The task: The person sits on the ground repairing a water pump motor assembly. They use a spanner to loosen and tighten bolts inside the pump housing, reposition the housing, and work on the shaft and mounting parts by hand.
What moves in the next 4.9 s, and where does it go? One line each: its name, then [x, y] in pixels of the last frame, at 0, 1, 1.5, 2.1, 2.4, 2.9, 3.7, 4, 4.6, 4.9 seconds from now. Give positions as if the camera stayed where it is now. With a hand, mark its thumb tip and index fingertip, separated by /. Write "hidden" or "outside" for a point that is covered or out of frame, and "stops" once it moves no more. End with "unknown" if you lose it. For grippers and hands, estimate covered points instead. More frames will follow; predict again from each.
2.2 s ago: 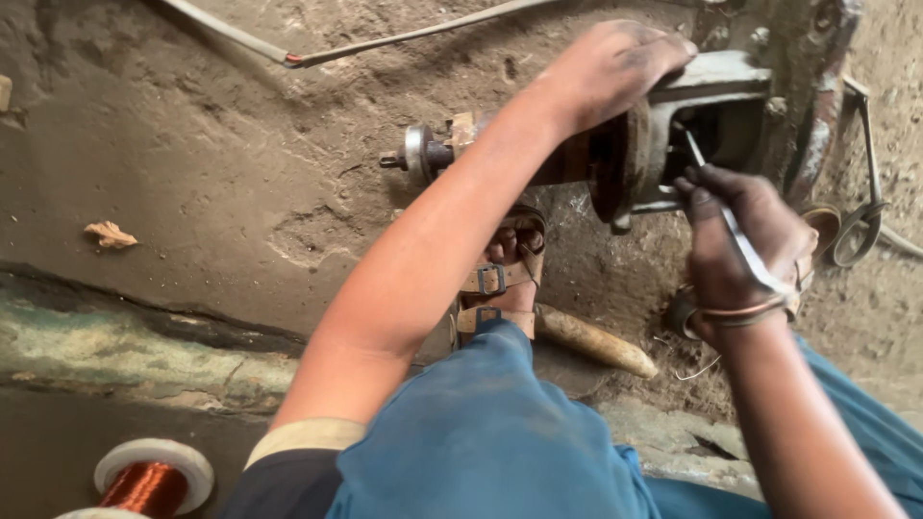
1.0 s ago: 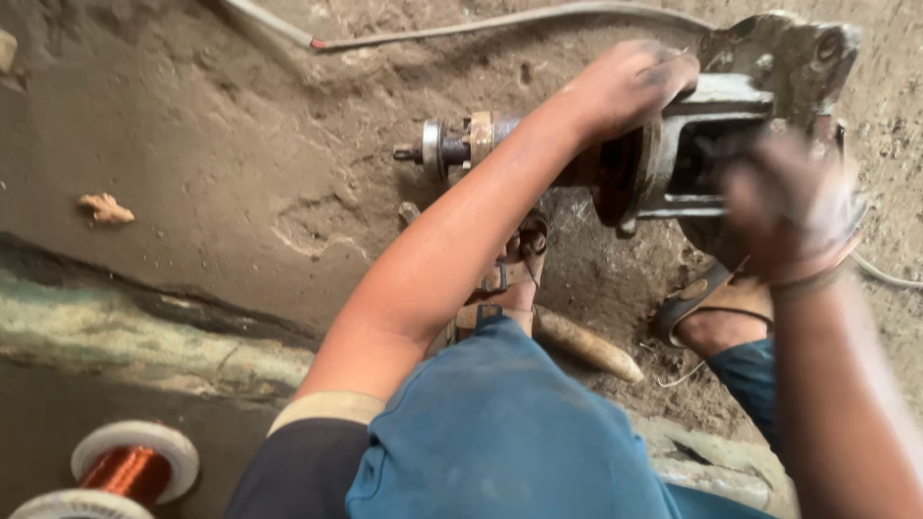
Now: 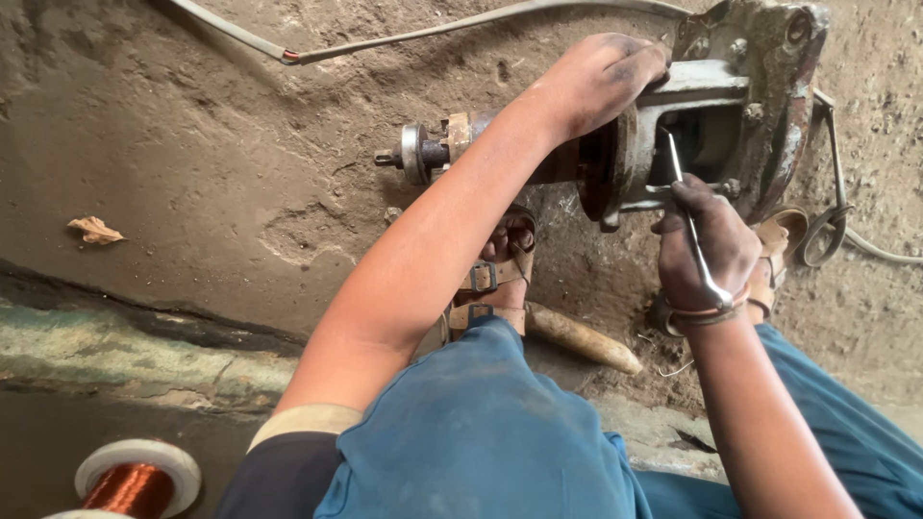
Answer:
silver spanner: [691, 228] [696, 221] [699, 225] [800, 161] [701, 226] [697, 223] [802, 197] [690, 228] [686, 226] [749, 209]
left hand: [658, 49]/[649, 88] [658, 45]/[639, 86] [656, 53]/[634, 87] [665, 57]/[654, 74] [655, 59]/[643, 100] [656, 54]/[638, 92] [663, 52]/[658, 81] [655, 56]/[630, 92] [654, 57]/[639, 87] [666, 54]/[655, 79]
right hand: [672, 204]/[677, 192] [670, 190]/[679, 184] [674, 206]/[684, 196] [738, 128]/[735, 146] [676, 203]/[678, 192] [676, 209]/[683, 200] [754, 162]/[741, 156] [668, 203]/[677, 190] [666, 211]/[670, 202] [706, 145]/[701, 160]

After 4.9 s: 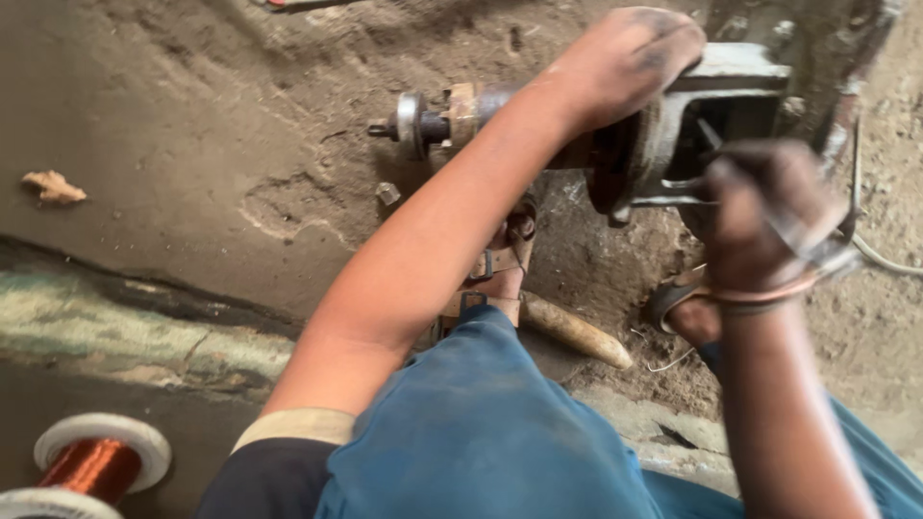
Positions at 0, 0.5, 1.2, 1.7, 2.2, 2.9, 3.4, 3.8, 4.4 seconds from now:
silver spanner: [772, 212] [833, 142] [701, 223] [693, 226] [699, 229] [707, 233] [703, 227] [701, 227] [811, 103]
left hand: [700, 31]/[682, 60] [690, 31]/[676, 67] [679, 32]/[654, 78] [686, 37]/[667, 58] [677, 35]/[661, 42] [672, 31]/[657, 70] [671, 41]/[654, 59] [677, 41]/[662, 51] [676, 35]/[671, 56]
right hand: [733, 138]/[724, 154] [780, 116]/[766, 115] [687, 201]/[692, 183] [679, 200]/[674, 180] [714, 80]/[724, 66] [701, 203]/[709, 176] [692, 201]/[702, 173] [691, 201]/[703, 174] [746, 79]/[733, 73]

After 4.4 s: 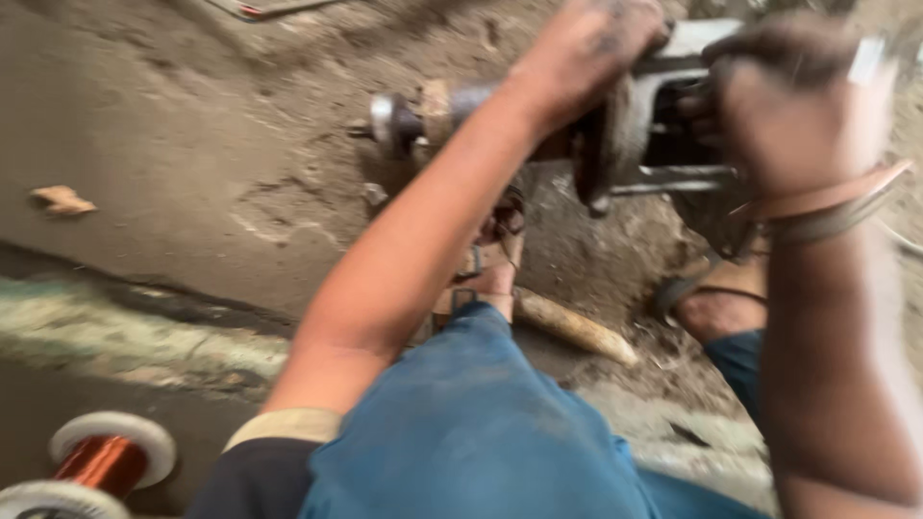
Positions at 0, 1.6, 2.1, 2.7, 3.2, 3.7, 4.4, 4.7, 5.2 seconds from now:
metal pump housing with rotor shaft: [632, 123] [637, 125] [648, 124] [654, 122] [633, 119] [635, 125] [634, 125] [631, 131] [626, 128]
silver spanner: [793, 75] [718, 209] [730, 208] [745, 206] [704, 210] [687, 219] [804, 124] [705, 221] [703, 217]
left hand: [653, 15]/[653, 37] [663, 12]/[650, 57] [716, 2]/outside outside/[683, 36] [649, 1]/[631, 59] outside/[632, 45] [655, 20]/[643, 54] [650, 16]/[634, 70] [643, 14]/[640, 48]
right hand: [723, 55]/[710, 50] [707, 170]/[702, 152] unknown

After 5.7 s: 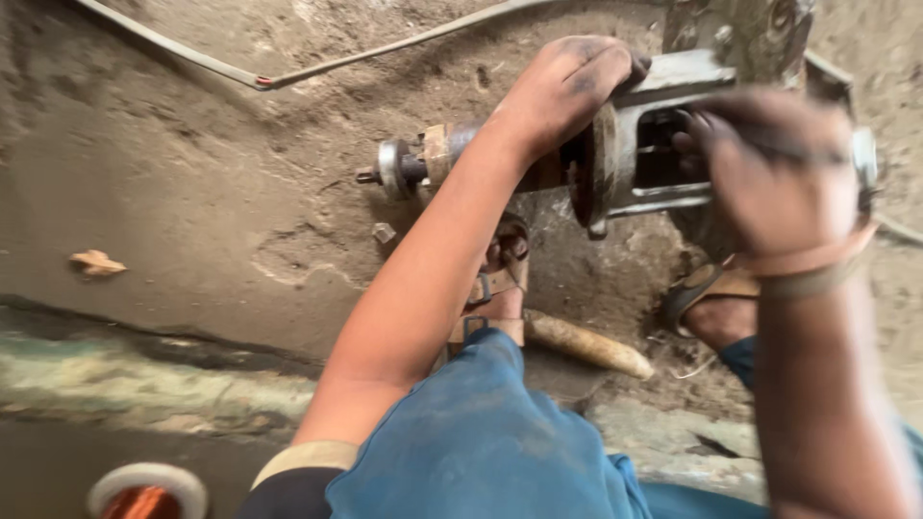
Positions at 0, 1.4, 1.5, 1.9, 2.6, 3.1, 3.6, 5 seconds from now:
metal pump housing with rotor shaft: [617, 151] [627, 147] [626, 149] [628, 148] [623, 144] [617, 149] [605, 151] [598, 148]
silver spanner: [779, 144] [718, 218] [716, 219] [714, 222] [770, 119] [690, 218] [671, 229] [732, 99]
left hand: [625, 56]/[634, 68] [633, 45]/[619, 86] [632, 46]/[616, 86] [638, 42]/[627, 85] [634, 43]/[633, 79] [619, 49]/[614, 90] [606, 55]/[610, 86] [585, 84]/[608, 77]
right hand: [700, 115]/[688, 106] [690, 171]/[689, 157] [688, 179]/[687, 166] [691, 193]/[686, 182] [700, 105]/[692, 94] [669, 196]/[677, 164] [655, 210]/[658, 184] [696, 100]/[681, 110]

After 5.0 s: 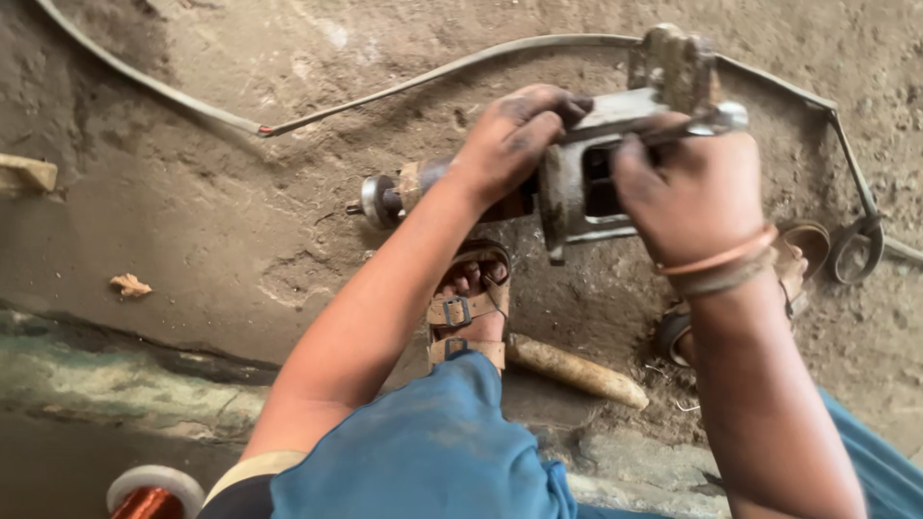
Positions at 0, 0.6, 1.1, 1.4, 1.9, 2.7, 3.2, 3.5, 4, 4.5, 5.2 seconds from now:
metal pump housing with rotor shaft: [570, 180] [557, 176] [542, 175] [555, 178] [583, 188] [569, 169] [578, 173] [587, 158] [592, 167] [587, 164] [587, 144]
silver spanner: [678, 133] [674, 276] [710, 320] [595, 325] [649, 331] stops
thick tapered wooden stick: [577, 371] [577, 371] [577, 371] [577, 371] [579, 372] [775, 374] [707, 312] [721, 303] [721, 293] [720, 298] [688, 236]
left hand: [552, 122]/[576, 115] [506, 137]/[547, 112] [455, 205]/[475, 197] [484, 210]/[493, 211] [503, 213]/[541, 193] [530, 234]/[558, 99] [551, 236]/[572, 99] [583, 240]/[598, 95] [614, 225]/[640, 100] [615, 234]/[635, 154] [611, 186]/[628, 138]
right hand: [641, 135]/[631, 144] [539, 319]/[553, 289] [533, 381]/[537, 355] [532, 379]/[530, 369] [563, 394]/[563, 380] [703, 356]/[733, 307] [644, 299]/[709, 257] [651, 302]/[735, 270] [647, 300]/[734, 252] [673, 334]/[755, 291] [524, 384]/[526, 289]

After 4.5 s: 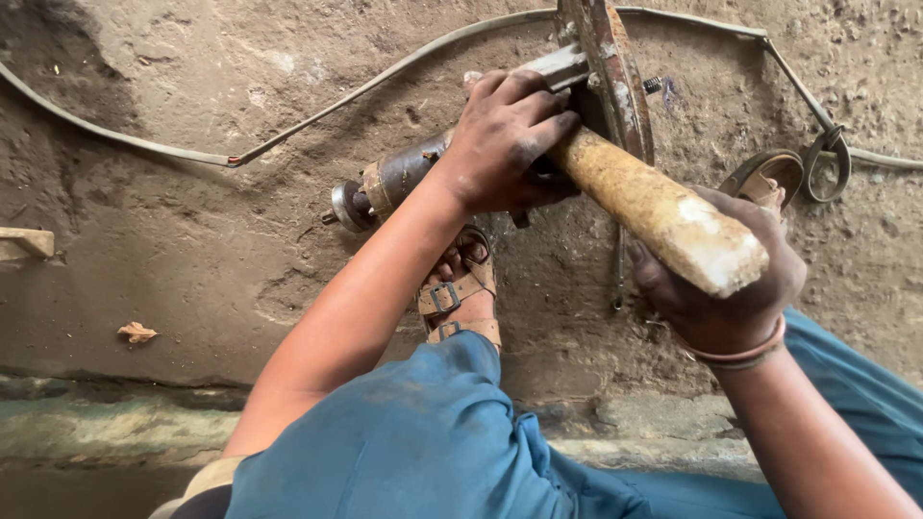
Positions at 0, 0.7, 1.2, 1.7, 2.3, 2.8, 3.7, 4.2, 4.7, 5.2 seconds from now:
metal pump housing with rotor shaft: [534, 130] [534, 114] [524, 116] [521, 121] [522, 140] [522, 143] [528, 152] [531, 153] [553, 142] [571, 139]
silver spanner: [620, 259] [620, 259] [620, 259] [620, 259] [620, 259] [608, 255] [576, 165] [600, 188] [622, 177] [641, 165]
thick tapered wooden stick: [656, 206] [645, 177] [651, 140] [629, 160] [653, 260] [597, 316] stops
left hand: [576, 190]/[575, 110] [566, 149]/[570, 100] [571, 169]/[562, 88] [516, 115]/[512, 79] [503, 123]/[502, 78] [501, 108]/[499, 76] [507, 106]/[522, 79] [516, 112]/[526, 71] [541, 74]/[555, 48] [551, 65]/[569, 45]
right hand: [635, 261]/[705, 205] [491, 325]/[471, 232] [627, 153]/[627, 93] [612, 165]/[642, 152] [707, 319]/[714, 274] [605, 279]/[621, 272] [581, 195]/[586, 195] [602, 216]/[613, 211] [610, 200]/[621, 198] [631, 184]/[633, 167]

